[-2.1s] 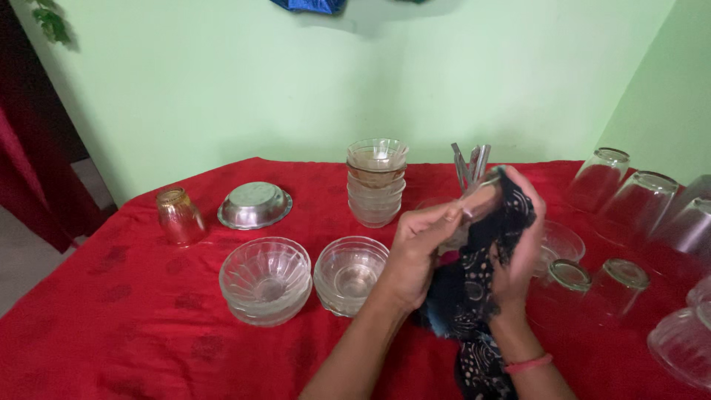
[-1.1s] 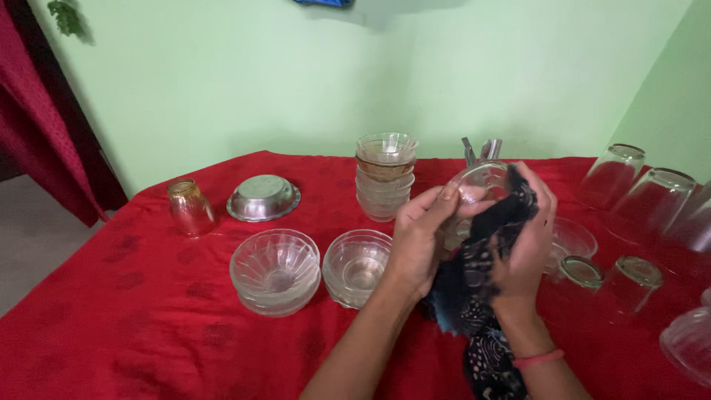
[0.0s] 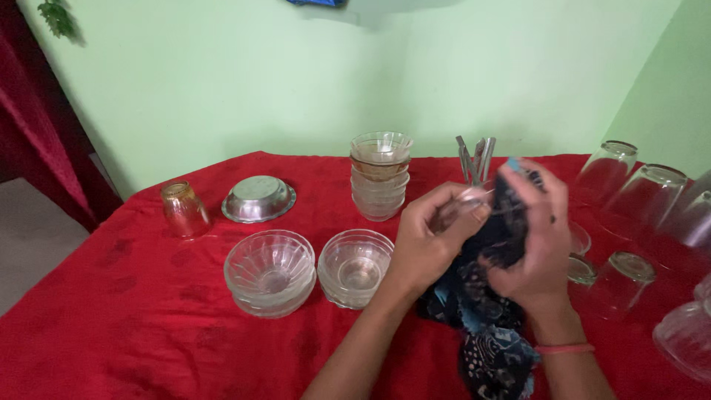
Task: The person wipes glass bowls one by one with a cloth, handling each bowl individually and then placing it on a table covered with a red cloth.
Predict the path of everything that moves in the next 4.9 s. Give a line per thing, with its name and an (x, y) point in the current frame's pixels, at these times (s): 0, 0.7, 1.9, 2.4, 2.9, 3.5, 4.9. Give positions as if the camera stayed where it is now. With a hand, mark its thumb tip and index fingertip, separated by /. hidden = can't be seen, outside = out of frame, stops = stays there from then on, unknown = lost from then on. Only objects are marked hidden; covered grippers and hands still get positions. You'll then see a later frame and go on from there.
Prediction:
clear glass bowl: (480, 211) (473, 198) (461, 187) (470, 190) (471, 193) (476, 196) (451, 195)
dark patterned cloth: (483, 283) (484, 278) (481, 281) (476, 278) (466, 280) (480, 274) (480, 278)
left hand: (478, 215)/(484, 199) (433, 181)/(477, 174) (423, 188)/(443, 153) (440, 190)/(465, 163) (442, 190)/(471, 169) (427, 189)/(454, 172) (462, 210)/(431, 156)
right hand: (469, 243)/(511, 169) (506, 198)/(521, 165) (491, 242)/(503, 171) (477, 225)/(499, 181) (466, 212)/(496, 166) (495, 231)/(537, 170) (522, 227)/(533, 215)

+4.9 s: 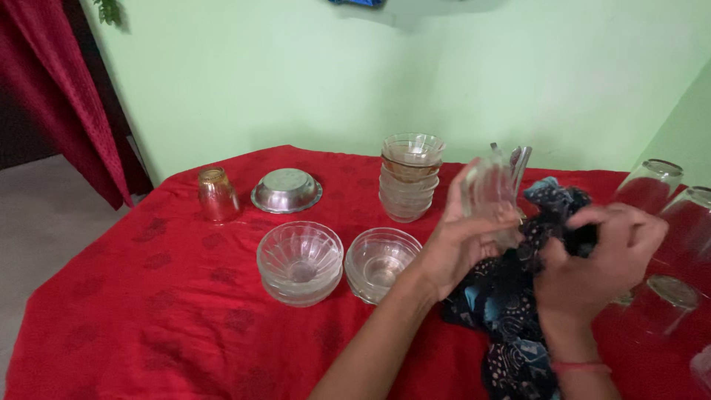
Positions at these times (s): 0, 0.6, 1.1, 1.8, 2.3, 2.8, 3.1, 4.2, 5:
clear glass bowl: (491, 202) (505, 196) (511, 203) (507, 212) (526, 218) (519, 215) (512, 212) (510, 213) (537, 234)
dark patterned cloth: (513, 289) (498, 296) (493, 302) (493, 302) (496, 310) (497, 302) (499, 299) (506, 295) (512, 325)
left hand: (504, 218)/(471, 161) (531, 224)/(493, 172) (529, 231)/(462, 155) (521, 221)/(504, 177) (536, 233)/(522, 184) (546, 234)/(508, 187) (535, 237)/(468, 173) (527, 248)/(519, 181) (556, 290)/(563, 232)
right hand: (562, 241)/(575, 229) (514, 230)/(518, 204) (506, 227)/(505, 213) (497, 238)/(505, 203) (511, 218)/(531, 217) (519, 237)/(523, 209) (525, 233)/(536, 211) (539, 233)/(520, 207) (532, 235)/(527, 217)

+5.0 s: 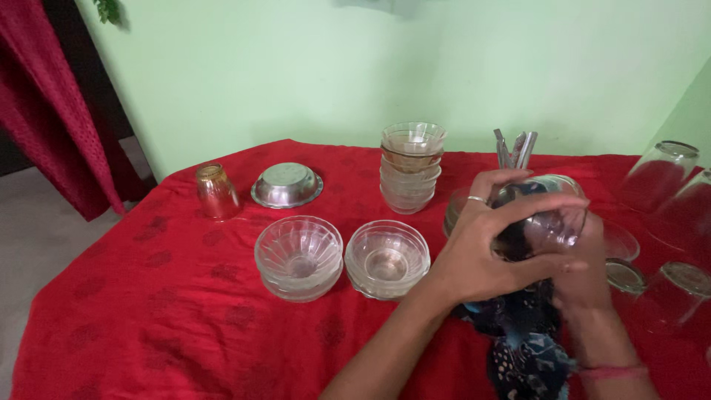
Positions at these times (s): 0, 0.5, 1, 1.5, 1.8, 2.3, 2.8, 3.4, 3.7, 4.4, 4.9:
clear glass bowl: (540, 217) (517, 202) (508, 198) (521, 203) (515, 209) (543, 224) (509, 224) (543, 239) (523, 229) (525, 230) (541, 247)
dark patterned cloth: (517, 311) (524, 289) (494, 288) (497, 295) (494, 307) (508, 315) (495, 329) (502, 328) (490, 322) (490, 314) (496, 321)
left hand: (561, 273)/(567, 213) (556, 231)/(491, 148) (495, 173)/(497, 170) (520, 206)/(503, 159) (505, 207)/(487, 166) (542, 247)/(519, 181) (509, 214)/(507, 205) (528, 225)/(526, 178) (537, 235)/(527, 200) (533, 255)/(506, 177) (542, 288)/(541, 206)
right hand: (536, 218)/(530, 200) (582, 189)/(546, 184) (536, 209)/(502, 189) (558, 208)/(518, 190) (512, 252)/(518, 212) (594, 256)/(572, 200) (508, 252)/(513, 229) (535, 276)/(557, 226) (522, 256)/(521, 225) (530, 282)/(544, 229) (592, 265)/(548, 232)

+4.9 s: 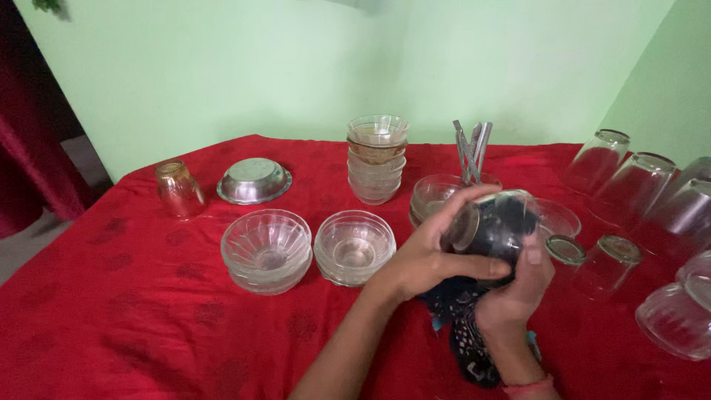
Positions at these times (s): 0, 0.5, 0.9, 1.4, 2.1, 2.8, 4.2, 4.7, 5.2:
clear glass bowl: (495, 231) (497, 221) (491, 212) (475, 233) (466, 205) (449, 189) (353, 205) (350, 227) (358, 236)
dark patterned cloth: (458, 302) (452, 293) (444, 291) (461, 302) (450, 285) (482, 269) (438, 269) (428, 270) (427, 270)
left hand: (497, 269)/(495, 194) (493, 228)/(480, 171) (483, 224)/(491, 196) (455, 283)/(494, 186) (448, 190)/(463, 161) (418, 175)/(417, 156) (375, 235)/(378, 203) (351, 268)/(361, 251) (363, 271)/(367, 255)
right hand: (539, 246)/(502, 217) (507, 255)/(511, 210) (470, 260)/(477, 219) (487, 246)/(477, 214) (443, 245)/(461, 230) (531, 227)/(553, 229) (446, 235)/(438, 218) (438, 238)/(433, 223) (438, 239)/(433, 224)

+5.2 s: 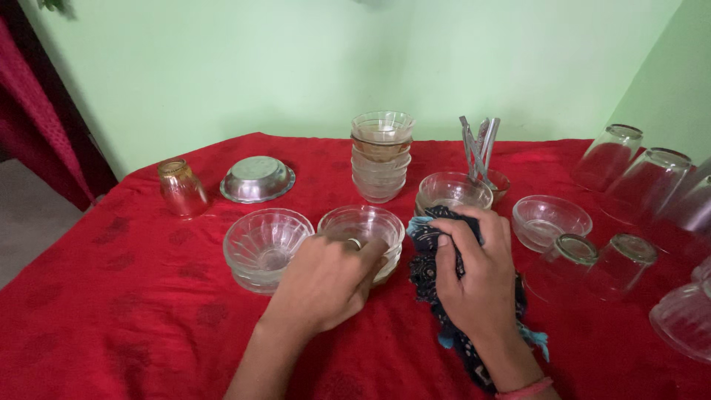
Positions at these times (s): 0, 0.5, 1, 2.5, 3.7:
dark patterned cloth: (431, 269) (435, 274) (470, 299) (465, 303) (466, 275)
clear glass bowl: (454, 191) (454, 191) (454, 191) (441, 196) (444, 201)
left hand: (366, 269)/(370, 253) (389, 272)/(368, 258) (460, 237)/(479, 188) (461, 217)/(463, 213) (448, 192)/(462, 202)
right hand: (442, 237)/(437, 221) (453, 233)/(447, 216) (501, 232)/(500, 214) (489, 234)/(492, 218) (476, 179)/(466, 151)

